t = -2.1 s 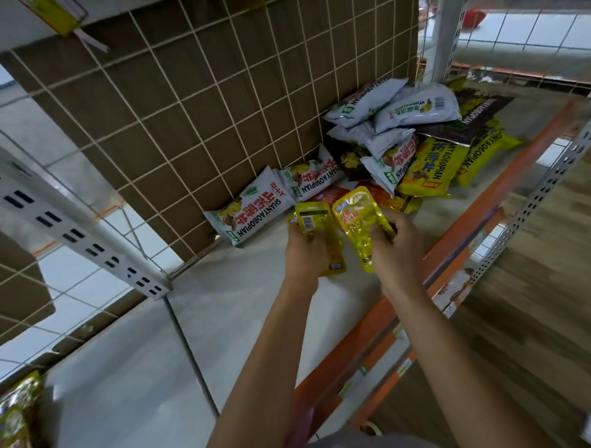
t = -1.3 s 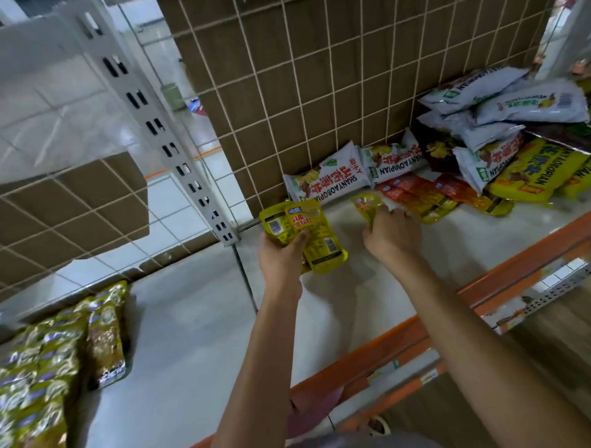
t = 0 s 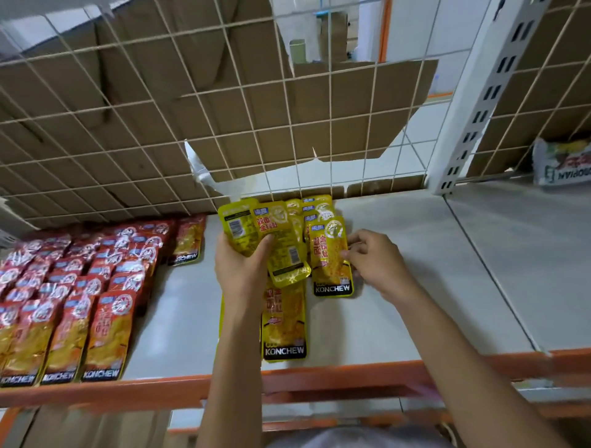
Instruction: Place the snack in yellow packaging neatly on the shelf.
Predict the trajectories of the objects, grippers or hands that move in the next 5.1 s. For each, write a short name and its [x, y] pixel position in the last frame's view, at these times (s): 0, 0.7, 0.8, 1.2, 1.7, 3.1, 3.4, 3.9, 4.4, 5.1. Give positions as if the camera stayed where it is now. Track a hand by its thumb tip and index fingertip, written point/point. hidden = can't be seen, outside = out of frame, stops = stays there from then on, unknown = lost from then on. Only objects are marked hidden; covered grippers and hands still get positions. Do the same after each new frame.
yellow Konchew snack packet: [330, 257] [322, 230] stops
yellow Konchew snack packet: [282, 245] [296, 243] [305, 244] [328, 264] [330, 242] [327, 270] [324, 242] stops
yellow Konchew snack packet: [242, 229] [255, 226] [265, 227] [252, 238] [294, 231] [280, 248] [295, 257] [330, 283] [329, 273] [330, 295]
left hand: [272, 234]/[253, 222] [283, 235]/[267, 223] [293, 235]/[275, 223] [257, 228]/[257, 227] [303, 231]/[305, 230] [273, 229]/[277, 236] [294, 236]/[293, 238] [295, 245]/[293, 243] [316, 268]/[308, 260] [310, 253]/[310, 251]
right hand: [339, 254]/[341, 248] [325, 236]/[330, 230] [309, 239]/[315, 230] [333, 264]/[335, 258] [346, 239]/[341, 218] [331, 266]/[338, 265] [334, 251]/[342, 250] [335, 272]/[336, 271] [348, 259]/[348, 238] [346, 276]/[343, 261]

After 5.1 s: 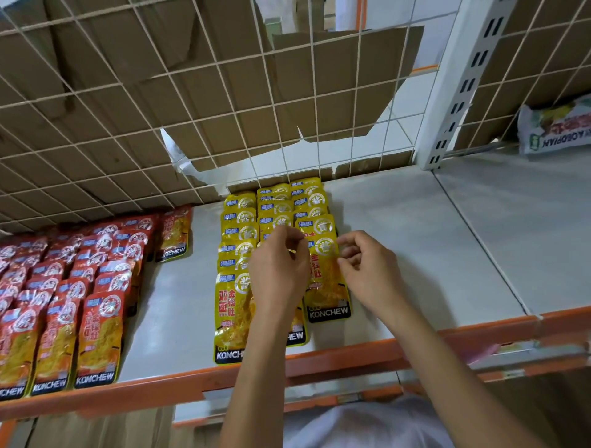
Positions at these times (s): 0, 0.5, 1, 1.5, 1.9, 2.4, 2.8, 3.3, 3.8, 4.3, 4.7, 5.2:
red Konchew snack packet: hidden outside outside outside outside outside [393, 208] [200, 244] [188, 241] [182, 248] [175, 244] [173, 233]
red Konchew snack packet: hidden outside outside outside outside [567, 174] [349, 206] [135, 248] [66, 265] [71, 260] [75, 259] [93, 250]
red Konchew snack packet: hidden outside outside outside hidden hidden hidden [159, 248] [91, 256] [95, 250] [104, 253] [129, 239]
left hand: [302, 237]/[302, 236] [408, 221]/[412, 203] outside outside outside [542, 170]/[566, 175] [364, 200]/[357, 199] [150, 245]/[138, 249] [85, 260]/[74, 277] [87, 253]/[81, 272] [93, 251]/[88, 266] [109, 247]/[109, 244]
right hand: [340, 257]/[336, 243] [508, 250]/[510, 235] outside outside outside outside [388, 205]/[381, 199] [190, 243]/[196, 229] [178, 240]/[190, 214] [170, 241]/[190, 219] [165, 234]/[187, 214] [126, 243]/[137, 229]

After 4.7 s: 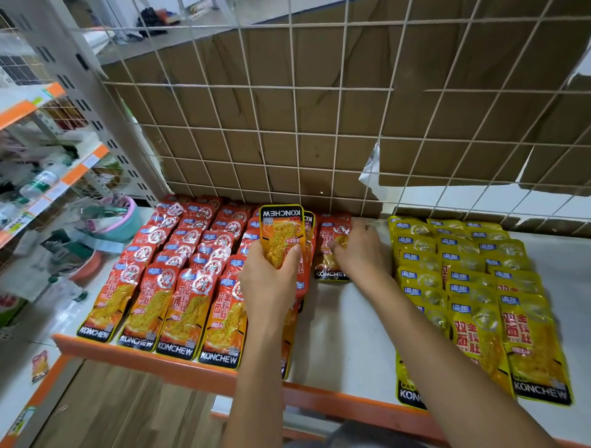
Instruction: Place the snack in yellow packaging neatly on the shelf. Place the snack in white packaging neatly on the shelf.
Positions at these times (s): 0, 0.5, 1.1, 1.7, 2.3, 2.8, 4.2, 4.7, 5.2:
red Konchew snack packet: [332, 249] [334, 238] [337, 225] [337, 225] [337, 225] [337, 225] [337, 225] hidden hidden
red Konchew snack packet: [283, 243] [302, 239] [340, 247] [296, 254] [297, 265] [325, 270] [336, 281] stops
red Konchew snack packet: [308, 245] [336, 239] [354, 254] [347, 248] [335, 264] [352, 254] [352, 254] hidden hidden
left hand: [296, 239]/[282, 252] [313, 240]/[306, 236] [341, 250]/[308, 198] [303, 239]/[299, 245] [296, 256]/[297, 253] [324, 264]/[305, 238] [446, 277]/[455, 259] outside outside
right hand: [332, 238]/[353, 223] [327, 241]/[335, 229] [352, 252]/[348, 236] [351, 251]/[353, 251] [339, 268]/[352, 256] [337, 254]/[340, 246] [590, 327]/[588, 318] outside outside

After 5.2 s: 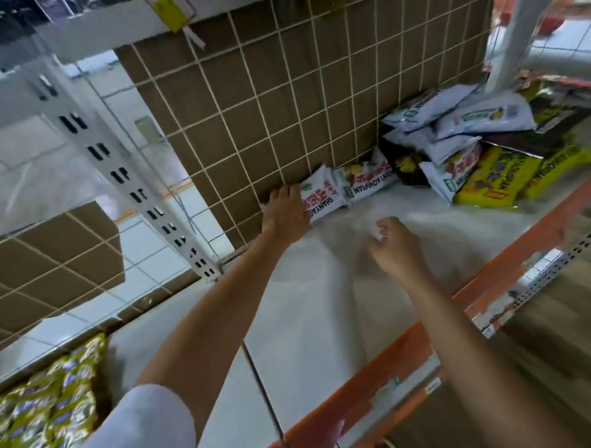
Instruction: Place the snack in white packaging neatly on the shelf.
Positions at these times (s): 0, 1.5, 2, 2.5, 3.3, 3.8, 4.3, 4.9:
white Shanyaobopian snack bag: [312, 196] [166, 316] [110, 311] [102, 300] [92, 283] stops
white Shanyaobopian snack bag: [365, 177] [246, 268] [194, 304] [141, 328] [103, 333] [105, 337] stops
left hand: [309, 208]/[296, 186] [146, 286]/[151, 291] [64, 284]/[88, 300] [67, 284]/[67, 299] [134, 366]/[107, 335] [112, 343]/[95, 336] [105, 342]/[81, 333] [190, 316]/[183, 295]
right hand: [367, 236]/[377, 223] [256, 294]/[245, 270] [198, 325]/[184, 296] [125, 322]/[132, 307] [72, 295]/[79, 294] [84, 309]/[112, 297] [106, 315]/[129, 306] [285, 296]/[289, 279]

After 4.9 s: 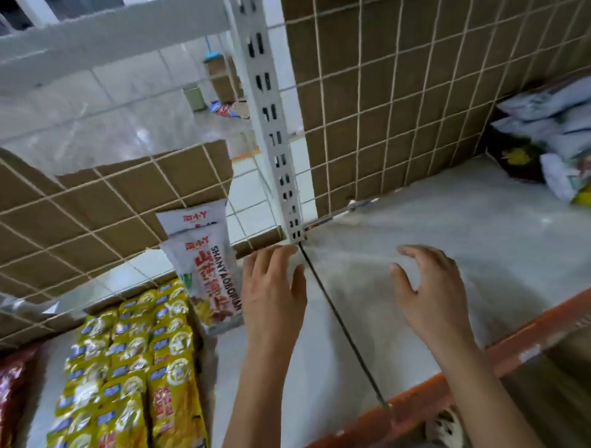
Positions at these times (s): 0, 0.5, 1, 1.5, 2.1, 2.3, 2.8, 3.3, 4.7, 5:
white Shanyaobopian snack bag: [547, 100] [547, 100] [558, 93] [537, 105] [462, 122] [414, 161] [327, 243] [225, 286] [253, 345] [247, 344]
white Shanyaobopian snack bag: hidden outside outside outside outside [551, 119] [394, 217] [296, 265] [208, 278] [208, 278]
left hand: [295, 270]/[292, 248] [511, 206]/[498, 186] [586, 115]/[573, 82] [552, 114]/[552, 79] [494, 120]/[488, 115] [433, 167]/[440, 154] [367, 252]/[335, 230] [246, 296]/[235, 282] [216, 318]/[250, 311] [248, 346]/[230, 316]
right hand: [394, 267]/[397, 250] [576, 217]/[583, 203] outside outside outside [533, 128]/[539, 107] [385, 189]/[374, 206] [291, 226]/[287, 243] [216, 280]/[228, 275] [229, 285]/[246, 281]

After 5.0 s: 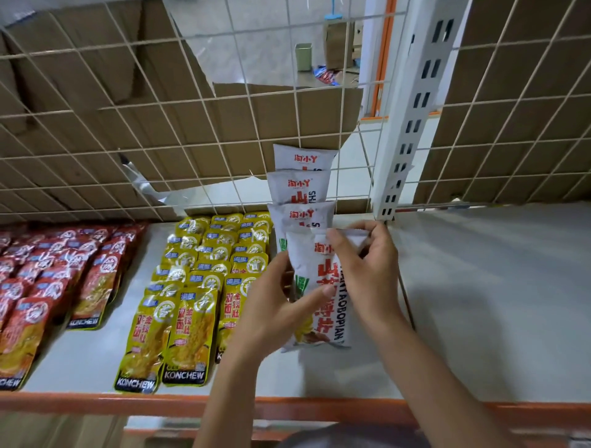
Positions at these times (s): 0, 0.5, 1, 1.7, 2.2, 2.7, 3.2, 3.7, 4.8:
white Shanyaobopian snack bag: [319, 288] [305, 290] [305, 288] [311, 288] stops
white Shanyaobopian snack bag: outside outside outside outside outside outside outside [491, 271] [434, 227]
white Shanyaobopian snack bag: outside outside outside outside outside outside outside outside [539, 231]
left hand: [333, 286]/[318, 256] [300, 259]/[290, 249] [291, 250]/[260, 236] [545, 244]/[546, 226] outside outside outside [451, 245]/[444, 241] [430, 202]/[414, 211]
right hand: [328, 228]/[345, 230] [316, 228]/[323, 236] [346, 223]/[348, 240] outside outside outside outside outside [534, 214]/[539, 208]

